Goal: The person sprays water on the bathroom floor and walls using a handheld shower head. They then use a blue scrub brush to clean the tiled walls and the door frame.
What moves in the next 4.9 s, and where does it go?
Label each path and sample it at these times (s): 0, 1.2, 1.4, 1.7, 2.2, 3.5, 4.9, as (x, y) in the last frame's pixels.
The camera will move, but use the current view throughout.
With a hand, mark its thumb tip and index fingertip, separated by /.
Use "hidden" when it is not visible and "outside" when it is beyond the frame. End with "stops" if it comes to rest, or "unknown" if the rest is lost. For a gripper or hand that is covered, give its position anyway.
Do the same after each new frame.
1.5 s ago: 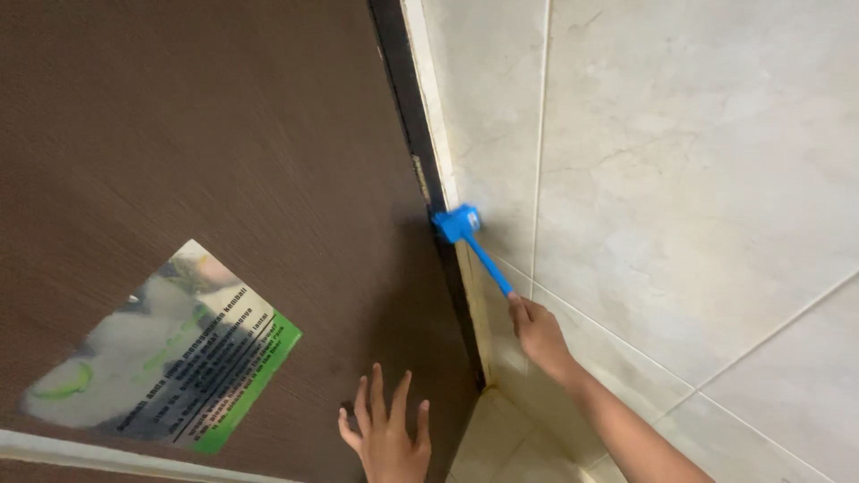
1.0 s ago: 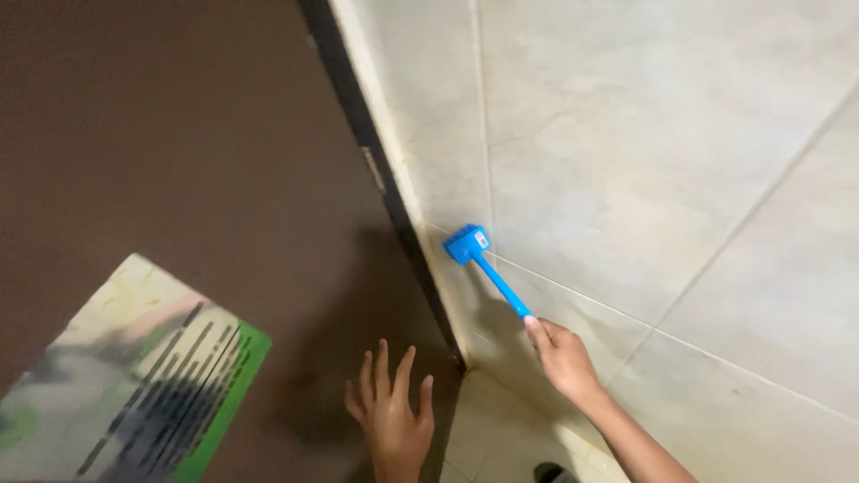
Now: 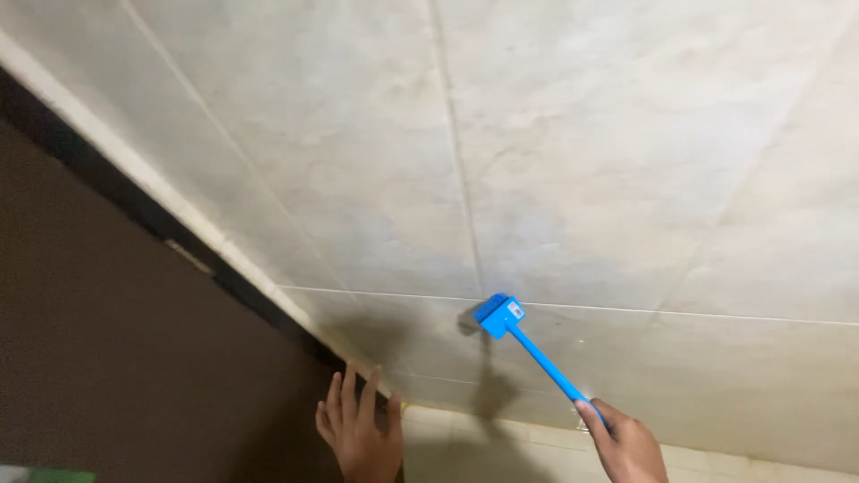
blue long-handled scrub brush: (523, 339) (775, 367) (776, 370) (841, 375) outside outside (844, 368)
left hand: (396, 394)/(379, 372) (573, 380)/(565, 338) (575, 363)/(564, 323) (574, 350)/(564, 308) (571, 351)/(567, 310) (597, 349)/(597, 307) (584, 342)/(580, 305)
right hand: (583, 407)/(590, 422) (782, 467)/outside (789, 471)/outside outside outside outside outside

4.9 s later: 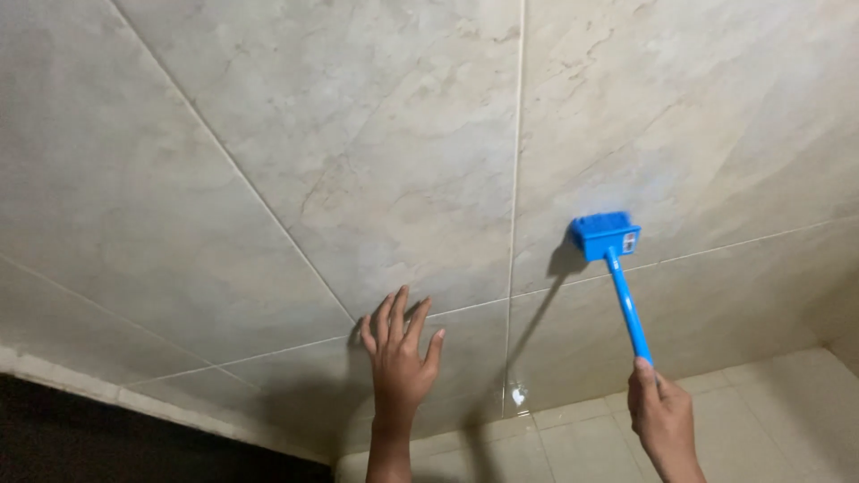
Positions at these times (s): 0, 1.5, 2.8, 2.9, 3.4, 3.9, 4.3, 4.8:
blue long-handled scrub brush: (619, 278) (710, 255) (661, 283) (644, 286) (642, 282) (664, 274) (650, 285) (573, 302)
left hand: (440, 332)/(427, 303) (447, 341)/(431, 307) (443, 325)/(427, 290) (443, 328)/(428, 294) (441, 342)/(425, 310) (425, 349)/(410, 316) (419, 343)/(402, 311) (411, 340)/(398, 308)
right hand: (644, 362)/(635, 398) (724, 337)/(710, 371) (688, 360)/(682, 396) (681, 359)/(677, 396) (687, 356)/(684, 394) (687, 361)/(676, 396) (676, 367)/(668, 402) (609, 385)/(607, 422)

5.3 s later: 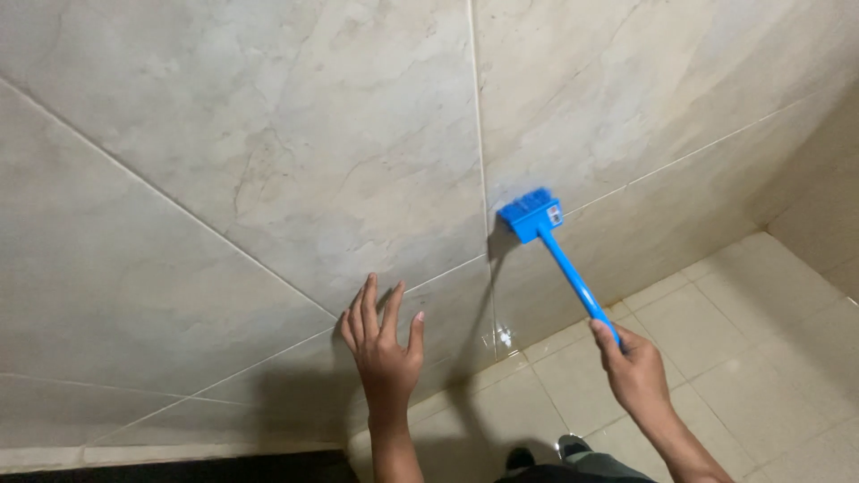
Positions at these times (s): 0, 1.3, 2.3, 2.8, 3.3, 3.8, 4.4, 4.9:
blue long-handled scrub brush: (556, 252) (771, 131) (792, 128) (708, 162) outside (823, 105) (777, 156) outside
left hand: (418, 315)/(400, 285) (547, 259)/(525, 230) (593, 234)/(577, 210) (600, 229)/(581, 203) (671, 205)/(654, 178) (739, 174)/(724, 147) (752, 167)/(732, 142) (759, 163)/(743, 139)
right hand: (593, 327)/(598, 360) (792, 204)/(786, 239) (818, 196)/(815, 229) (762, 220)/(756, 246) outside outside (849, 197)/(851, 226) outside

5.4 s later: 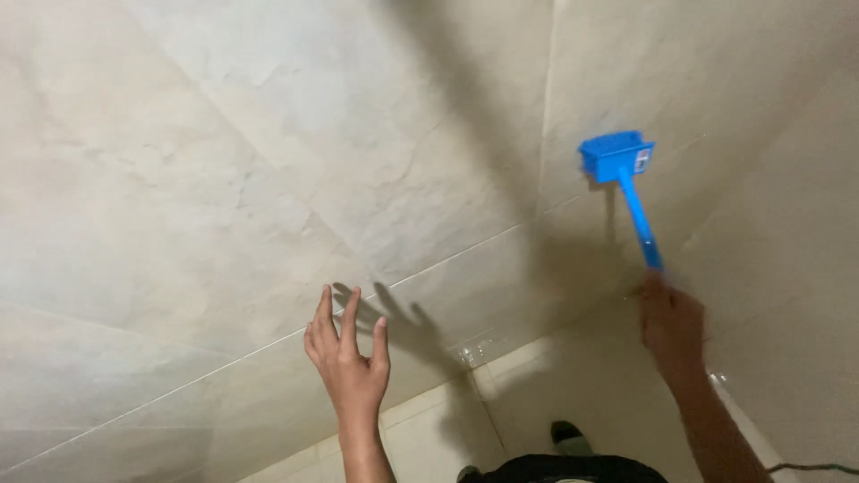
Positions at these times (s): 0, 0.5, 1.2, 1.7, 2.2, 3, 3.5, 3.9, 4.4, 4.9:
blue long-handled scrub brush: (629, 193) (562, 229) (670, 170) (688, 167) (633, 191) (584, 217) (754, 150) (603, 228) (638, 211) (840, 193)
left hand: (382, 319)/(357, 291) (458, 277)/(440, 244) (485, 270)/(463, 233) (485, 269)/(465, 233) (493, 268)/(474, 230) (494, 270)/(478, 234) (495, 276)/(475, 241) (502, 270)/(488, 240) (521, 271)/(519, 243) (598, 278)/(600, 253)
right hand: (647, 278)/(638, 311) (611, 295)/(613, 309) (685, 252)/(685, 283) (718, 243)/(718, 274) (682, 258)/(691, 293) (655, 277)/(654, 291) (759, 227)/(751, 262) (648, 289)/(659, 319) (671, 280)/(675, 317) (830, 258)/(807, 272)

